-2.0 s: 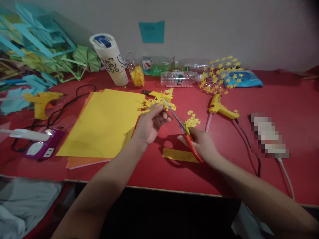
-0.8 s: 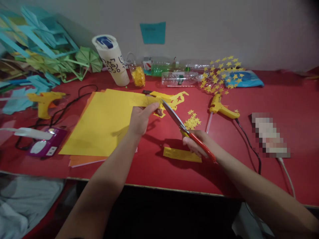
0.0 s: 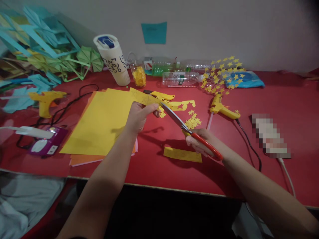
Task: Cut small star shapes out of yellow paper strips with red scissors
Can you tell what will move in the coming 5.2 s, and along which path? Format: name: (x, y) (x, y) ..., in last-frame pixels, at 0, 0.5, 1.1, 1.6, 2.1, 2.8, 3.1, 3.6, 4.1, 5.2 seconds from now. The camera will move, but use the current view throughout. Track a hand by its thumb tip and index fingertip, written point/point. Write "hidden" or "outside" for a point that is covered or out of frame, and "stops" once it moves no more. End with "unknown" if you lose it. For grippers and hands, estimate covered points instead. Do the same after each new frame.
yellow paper strip with cut edge: (146, 98) (145, 98) (145, 98) (145, 97) (146, 99) (149, 107) (151, 108) (150, 108) (150, 108) (149, 88)
left hand: (158, 105)/(157, 113) (157, 106)/(155, 114) (155, 107)/(154, 114) (155, 107)/(153, 113) (157, 107)/(154, 113) (163, 104)/(164, 111) (165, 104)/(165, 113) (164, 105)/(164, 114) (164, 104)/(165, 113) (157, 100)/(156, 103)
right hand: (181, 139)/(192, 145) (179, 139)/(193, 144) (177, 142)/(193, 145) (178, 142)/(194, 146) (178, 142)/(193, 145) (181, 138)/(184, 147) (179, 138)/(185, 148) (178, 137)/(186, 147) stops

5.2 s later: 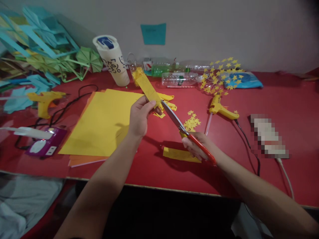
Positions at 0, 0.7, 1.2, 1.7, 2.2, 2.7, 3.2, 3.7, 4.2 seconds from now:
yellow paper strip with cut edge: (148, 89) (157, 88) (158, 89) (162, 91) (160, 90) (161, 90) (153, 89) (154, 90) (154, 92)
left hand: (156, 101)/(155, 104) (153, 97)/(150, 106) (153, 98)/(151, 107) (155, 100)/(153, 108) (154, 100)/(153, 108) (154, 100)/(153, 108) (155, 103)/(154, 108) (160, 103)/(159, 107) (161, 104)/(162, 106)

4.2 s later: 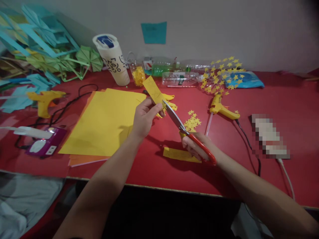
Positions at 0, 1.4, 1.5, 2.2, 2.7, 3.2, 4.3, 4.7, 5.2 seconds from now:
yellow paper strip with cut edge: (154, 92) (162, 87) (164, 85) (171, 98) (172, 103) (172, 104) (171, 96) (174, 94) (172, 92)
left hand: (161, 104)/(162, 106) (157, 101)/(157, 109) (162, 104)/(161, 112) (156, 100)/(155, 105) (157, 102)/(155, 106) (155, 103)/(154, 106) (157, 105)/(156, 109) (160, 106)/(160, 111) (163, 108)/(161, 113)

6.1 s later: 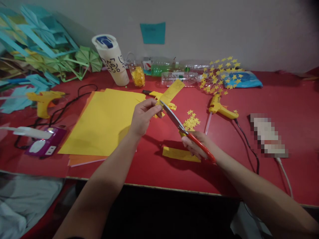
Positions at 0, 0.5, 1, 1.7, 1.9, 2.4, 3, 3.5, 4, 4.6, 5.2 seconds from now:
yellow paper strip with cut edge: (171, 93) (171, 105) (170, 101) (169, 111) (169, 112) (169, 113) (164, 114) (165, 113) (165, 114) (163, 114) (167, 111)
left hand: (161, 106)/(160, 112) (157, 103)/(156, 108) (158, 103)/(158, 109) (156, 106)/(153, 113) (156, 108)/(153, 115) (157, 109)/(153, 115) (156, 104)/(157, 108) stops

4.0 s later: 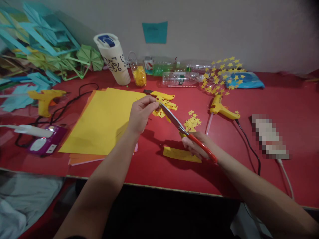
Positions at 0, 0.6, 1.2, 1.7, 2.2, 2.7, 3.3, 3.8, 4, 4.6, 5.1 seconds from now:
red-handled scissors: (186, 132) (186, 133) (186, 133) (185, 133) (185, 133) (185, 132) (185, 131) (191, 128) (203, 121) (211, 113) (198, 118)
yellow paper strip with cut edge: (166, 114) (164, 113) (168, 111) (175, 109) (176, 109) (176, 109) (176, 109) (175, 110) (182, 120) (188, 124) (185, 127)
left hand: (157, 103)/(158, 108) (157, 103)/(158, 108) (158, 104)/(158, 109) (161, 106)/(160, 114) (162, 108)/(161, 116) (164, 108)/(163, 114) (163, 107)/(163, 115) (165, 108)/(162, 115) (173, 116)/(169, 121) (180, 121)/(177, 127) (178, 118)/(173, 124)
right hand: (176, 140)/(187, 147) (175, 141)/(188, 147) (178, 141)/(188, 148) (179, 140)/(187, 148) (179, 139)/(185, 148) (178, 138)/(185, 148) (176, 139)/(186, 147) (178, 136)/(189, 142) (185, 130)/(190, 133) (195, 123)/(198, 126) (186, 125)/(199, 133)

